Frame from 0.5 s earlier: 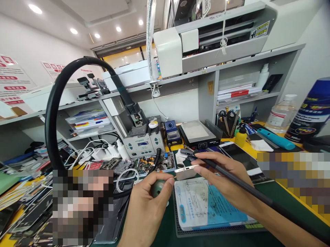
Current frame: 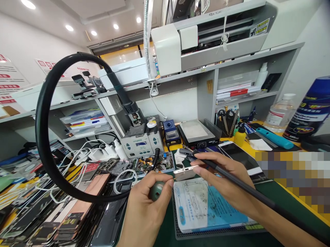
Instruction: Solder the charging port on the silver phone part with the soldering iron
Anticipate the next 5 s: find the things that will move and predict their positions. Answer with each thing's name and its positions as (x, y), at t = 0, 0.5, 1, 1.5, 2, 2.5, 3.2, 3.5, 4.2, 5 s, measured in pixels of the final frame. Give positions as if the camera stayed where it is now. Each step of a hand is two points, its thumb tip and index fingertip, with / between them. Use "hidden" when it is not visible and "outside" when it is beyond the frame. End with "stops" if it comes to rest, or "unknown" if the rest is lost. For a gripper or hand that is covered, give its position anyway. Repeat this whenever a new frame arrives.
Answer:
black soldering iron: (232, 179) (230, 177) (229, 177) (227, 175) (228, 175) (227, 174) (226, 170) (233, 161) (227, 164) (225, 163)
silver phone: (185, 174) (186, 173) (185, 173) (185, 173) (184, 173) (184, 171) (185, 168) stops
mint green desoldering wick spool: (158, 191) hidden hidden hidden (153, 184) (159, 180) (159, 177) stops
left hand: (171, 179)/(173, 182) (167, 192)/(177, 178) (168, 195)/(178, 180) (167, 194)/(178, 180) (168, 166)/(166, 177) (177, 161)/(170, 170) (177, 162)/(172, 174) stops
right hand: (195, 167)/(193, 157) (196, 166)/(193, 156) (196, 166)/(193, 157) (196, 167)/(194, 157) (195, 166)/(193, 156) (196, 166)/(194, 157) (198, 164)/(195, 155) (214, 151)/(208, 145) (209, 160)/(213, 164) (205, 156)/(211, 165)

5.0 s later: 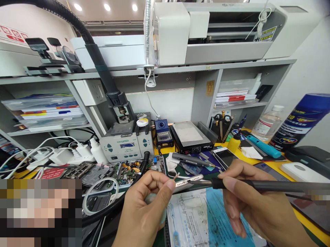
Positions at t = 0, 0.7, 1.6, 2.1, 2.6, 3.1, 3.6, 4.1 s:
black soldering iron: (247, 185) (247, 191) (246, 191) (246, 192) (247, 190) stops
right hand: (221, 174)/(222, 183) (222, 181)/(223, 186) (222, 179)/(222, 187) (220, 181)/(222, 188) (222, 180)/(223, 184) stops

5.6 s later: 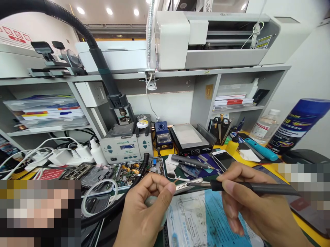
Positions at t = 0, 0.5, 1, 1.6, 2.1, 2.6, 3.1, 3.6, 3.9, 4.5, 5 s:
black soldering iron: (243, 187) (244, 188) (244, 188) (244, 187) (246, 188) (247, 186) (246, 188) (251, 194) (250, 210) (248, 213) (251, 212)
silver phone: (186, 186) (185, 186) (185, 186) (185, 185) (185, 185) (186, 186) (185, 185) (185, 186) (185, 185) (186, 186) (199, 204)
right hand: (220, 178)/(221, 186) (219, 178)/(220, 186) (219, 178)/(220, 185) (219, 177)/(221, 186) (219, 175)/(221, 186) (220, 174)/(223, 186) (219, 176)/(221, 186) (223, 184)/(225, 187) (228, 201)/(227, 208) (231, 206)/(226, 215) (231, 200)/(227, 211)

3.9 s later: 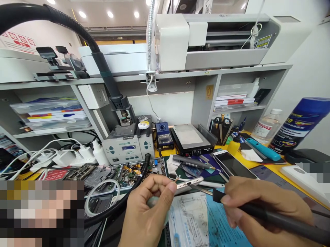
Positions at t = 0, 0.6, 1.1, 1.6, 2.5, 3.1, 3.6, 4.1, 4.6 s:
black soldering iron: (250, 210) (249, 213) (252, 212) (265, 176) (241, 157) (247, 156) (251, 155) (264, 162) (246, 186)
silver phone: (187, 185) (188, 186) (200, 205) (199, 200) (199, 200) (203, 206) (178, 171) (186, 181) (186, 183)
mint green desoldering wick spool: (153, 202) (153, 202) (158, 204) (151, 193) (147, 192) (151, 190) (153, 189) stops
left hand: (176, 180)/(174, 192) (176, 180)/(174, 193) (179, 183)/(177, 196) (178, 186)/(174, 195) (155, 179)/(151, 180) (197, 223)/(216, 199) (186, 177)/(178, 189) (187, 184)/(186, 191) (184, 190)/(190, 190)
right hand: (228, 202)/(227, 207) (232, 206)/(226, 215) (232, 200)/(227, 210) (222, 163)/(219, 161) (218, 149)/(209, 147) unknown

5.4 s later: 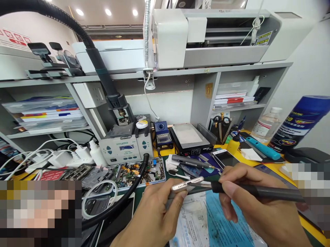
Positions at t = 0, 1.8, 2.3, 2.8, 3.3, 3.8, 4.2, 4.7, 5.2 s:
black soldering iron: (245, 191) hidden hidden (242, 204) (254, 209) (250, 214) (249, 216) (243, 217) (240, 217)
silver phone: (186, 185) (184, 180) (183, 178) (181, 175) (186, 182) (186, 184) (187, 185) (184, 181) (183, 179)
left hand: (183, 194)/(188, 192) (182, 192)/(188, 183) (181, 189)/(188, 183) (179, 188)/(183, 177) (182, 191)/(189, 185) (181, 192)/(188, 189) (180, 192)/(187, 189) stops

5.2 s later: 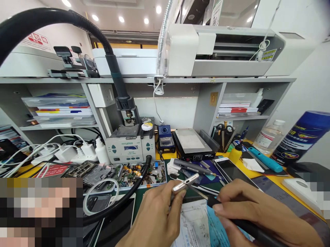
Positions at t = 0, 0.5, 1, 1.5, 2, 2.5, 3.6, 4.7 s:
black soldering iron: (242, 222) (244, 218) (257, 200) (253, 200) (251, 203) (251, 205) (257, 185) (249, 191)
silver phone: (186, 183) (187, 184) (191, 191) (190, 191) (188, 187) (189, 186) (196, 210) (196, 214)
left hand: (182, 192)/(188, 192) (182, 194)/(189, 191) (183, 199)/(192, 189) (184, 198)/(192, 189) (182, 196)/(190, 189) (182, 196)/(190, 189) (184, 218)/(200, 205) (173, 229)/(194, 206)
right hand: (222, 214)/(214, 212) (220, 207)/(217, 205) (228, 185)/(227, 196) (226, 187)/(226, 196) (224, 187)/(223, 198) (222, 189)/(221, 196) (226, 182)/(228, 190) (224, 195)/(226, 201)

